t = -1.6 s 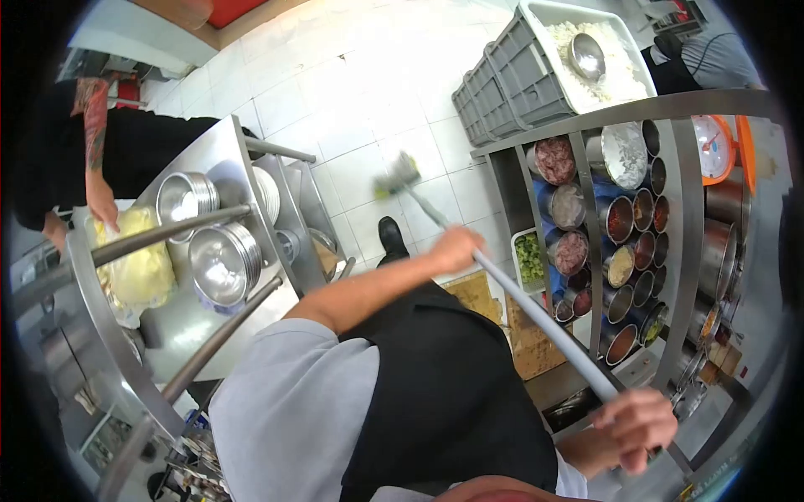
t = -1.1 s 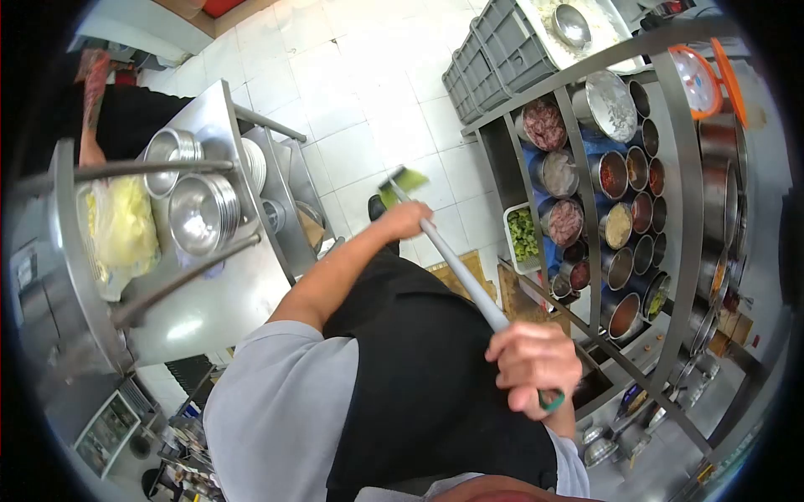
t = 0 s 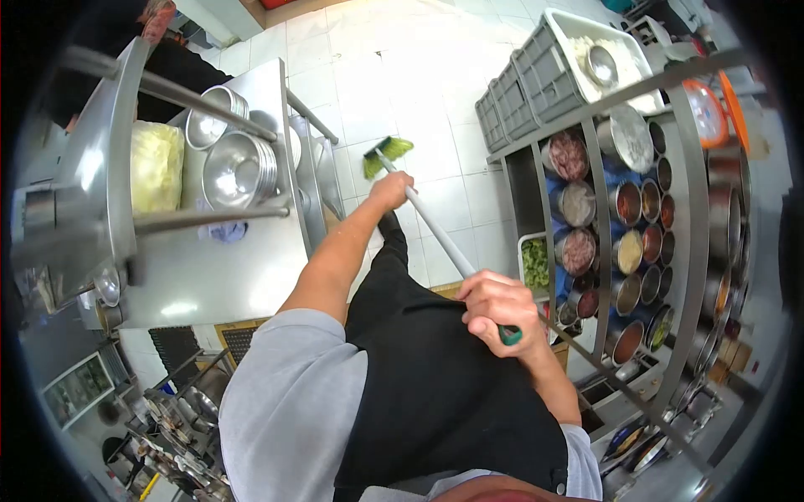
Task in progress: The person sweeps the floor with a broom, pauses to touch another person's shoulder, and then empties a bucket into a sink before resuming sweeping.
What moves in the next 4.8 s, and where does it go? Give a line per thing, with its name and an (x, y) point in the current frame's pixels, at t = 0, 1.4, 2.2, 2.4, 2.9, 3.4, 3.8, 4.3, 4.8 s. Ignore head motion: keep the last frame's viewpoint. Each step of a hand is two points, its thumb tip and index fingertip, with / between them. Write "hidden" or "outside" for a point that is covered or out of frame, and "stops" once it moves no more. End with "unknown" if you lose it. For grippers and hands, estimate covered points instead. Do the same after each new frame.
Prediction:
broom with gray handle and green bristles: (417, 203) (501, 17) outside outside outside outside outside outside outside
left hand: (414, 190)/(408, 189) (506, 62)/(496, 65) outside outside outside outside outside outside outside
right hand: (461, 322)/(477, 318) outside unknown

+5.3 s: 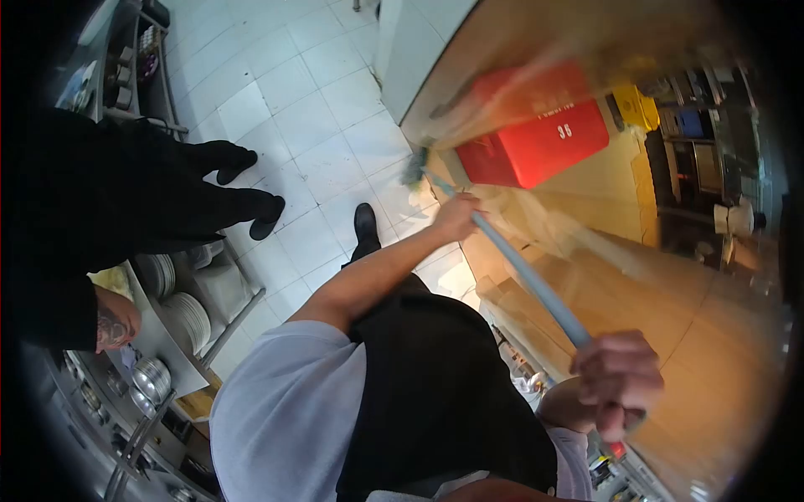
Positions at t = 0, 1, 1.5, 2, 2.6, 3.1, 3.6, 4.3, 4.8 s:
broom with gray handle and green bristles: (487, 228) (465, 261) (370, 165) (389, 194) (323, 79) (305, 241) (256, 260) (241, 326) (237, 354)
left hand: (485, 215)/(474, 212) (444, 238)/(432, 238) (376, 138)/(377, 153) (398, 186)/(395, 201) (343, 81)/(340, 91) (324, 230)/(320, 238) (298, 208)/(296, 213) (272, 266)/(271, 272) (262, 303)/(263, 309)
right hand: (599, 414)/(587, 377) (717, 213)/(675, 211) (470, 163)/(485, 166) outside/(531, 35) outside (282, 128)/(304, 147) unknown

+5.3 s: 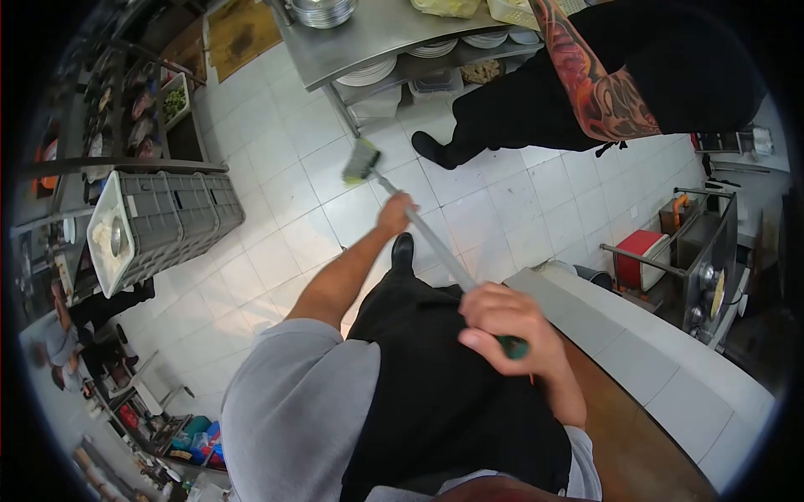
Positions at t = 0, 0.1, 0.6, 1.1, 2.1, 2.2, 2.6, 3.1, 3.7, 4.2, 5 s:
broom with gray handle and green bristles: (418, 223) (450, 235) (457, 215) (550, 266) (651, 276) (649, 276) (658, 227) (647, 257) (670, 292) (693, 262) (666, 232)
left hand: (417, 207)/(409, 206) (447, 218)/(437, 217) (442, 197)/(434, 197) (513, 247)/(504, 248) (607, 260)/(601, 255) (603, 267)/(598, 260) (621, 223)/(615, 220) (606, 253)/(603, 248) (624, 287)/(621, 281) (650, 268)/(651, 269) (670, 225)/(668, 222)
right hand: (462, 333)/(481, 332) (500, 361)/(521, 357) (534, 315)/(544, 321) (647, 381)/(645, 370) (721, 376)/(709, 360) (728, 364)/(715, 350) (713, 306)/(706, 311) (705, 310)/(700, 309) (731, 329)/(722, 328) (753, 304)/(746, 306) (734, 302)/(735, 313)

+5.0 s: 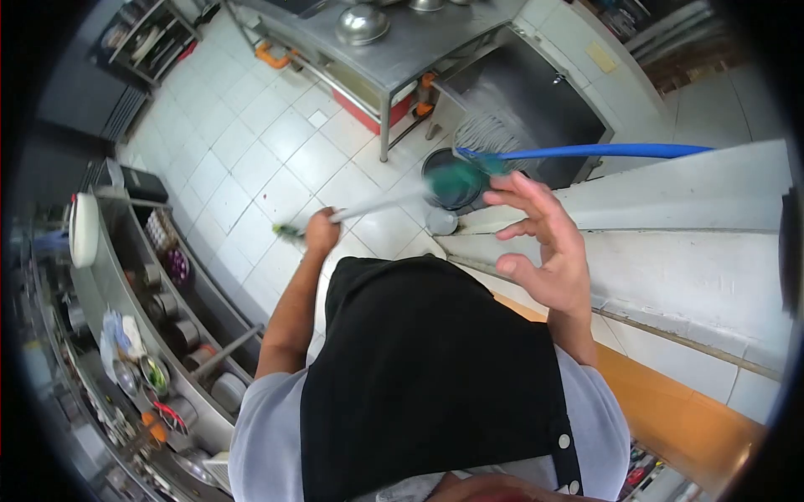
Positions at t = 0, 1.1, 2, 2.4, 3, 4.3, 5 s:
broom with gray handle and green bristles: (352, 212) (350, 66) (384, 68) (392, 76) (379, 66) (386, 70) (383, 78)
dark gray plastic bucket: (448, 177) (448, 177) (448, 177) (436, 189) (412, 175) (511, 59) (501, 91)
left hand: (338, 212)/(333, 210) (356, 72)/(348, 72) (394, 85)/(409, 65) (390, 85)/(404, 67) (391, 85)/(406, 66) (388, 81)/(401, 56) (393, 83)/(403, 64)
right hand: (499, 264)/(518, 169) (520, 140)/(539, 131) (428, 199)/(429, 205) (469, 195)/(474, 200) (414, 193)/(406, 200) (509, 85)/(509, 92) (496, 102)/(496, 108)

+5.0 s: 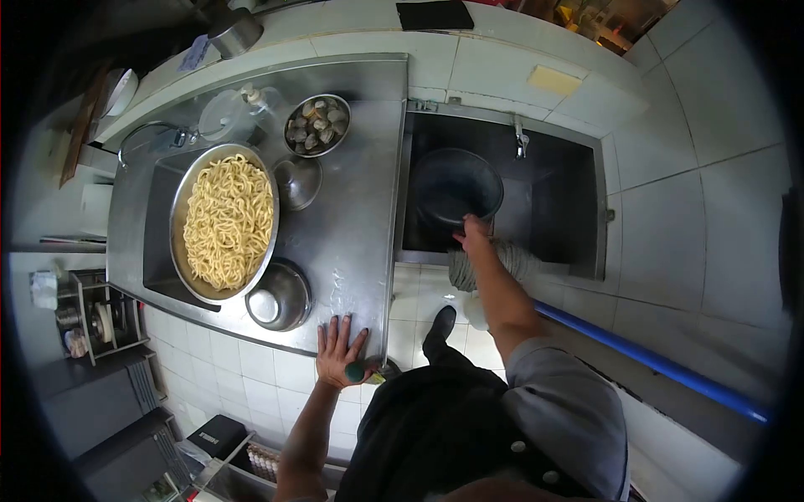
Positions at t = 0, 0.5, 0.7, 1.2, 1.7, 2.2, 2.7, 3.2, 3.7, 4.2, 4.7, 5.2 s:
broom with gray handle and green bristles: (368, 370) (356, 367) (358, 360) (357, 356) (358, 354) (358, 357) (427, 480) (519, 459) (490, 493) (402, 469) (321, 470) (275, 448)
left hand: (378, 360)/(365, 327) (377, 362)/(366, 329) (374, 361)/(364, 331) (374, 362)/(367, 338) (374, 361)/(367, 337) (373, 360)/(367, 336) (431, 442)/(428, 435) (533, 415)/(521, 410) (486, 434)/(475, 435) (399, 418)/(393, 420) (348, 404)/(346, 404) (298, 393)/(296, 393)
right hand: (464, 213)/(466, 213) (459, 245)/(455, 245) (538, 337)/(539, 322) unknown

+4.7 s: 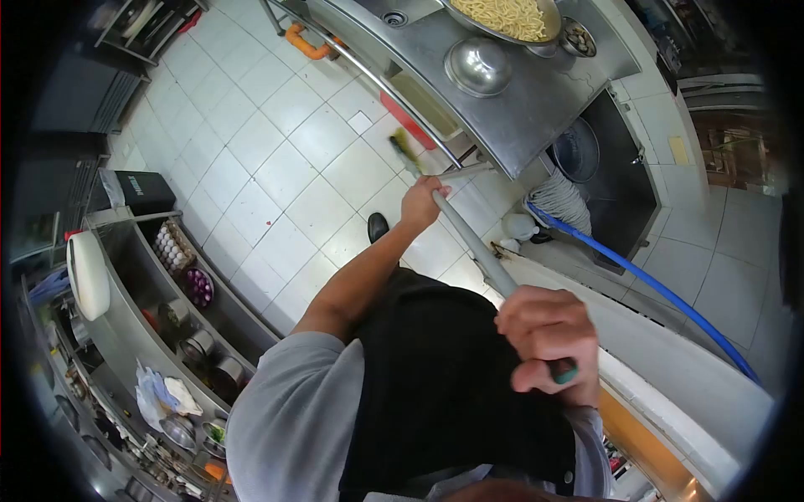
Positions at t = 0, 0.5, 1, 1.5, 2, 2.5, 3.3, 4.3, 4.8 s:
broom with gray handle and green bristles: (446, 207) (363, 157) (396, 175) (439, 208) (431, 263) (409, 298) (268, 281) (309, 321) (365, 382)
left hand: (453, 189)/(444, 190) (380, 152)/(374, 151) (404, 178)/(402, 171) (430, 189)/(416, 195) (422, 241)/(418, 245) (405, 261)/(403, 276) (297, 232)/(301, 243) (342, 288)/(348, 293) (373, 350)/(377, 351)
right hand: (501, 410)/(531, 363) (409, 258)/(449, 241) (477, 237)/(486, 238) (722, 238)/(672, 206) (497, 275)/(517, 257) (615, 289)/(569, 276) (92, 273)/(179, 206) (150, 271)/(176, 262) (335, 422)/(333, 413)

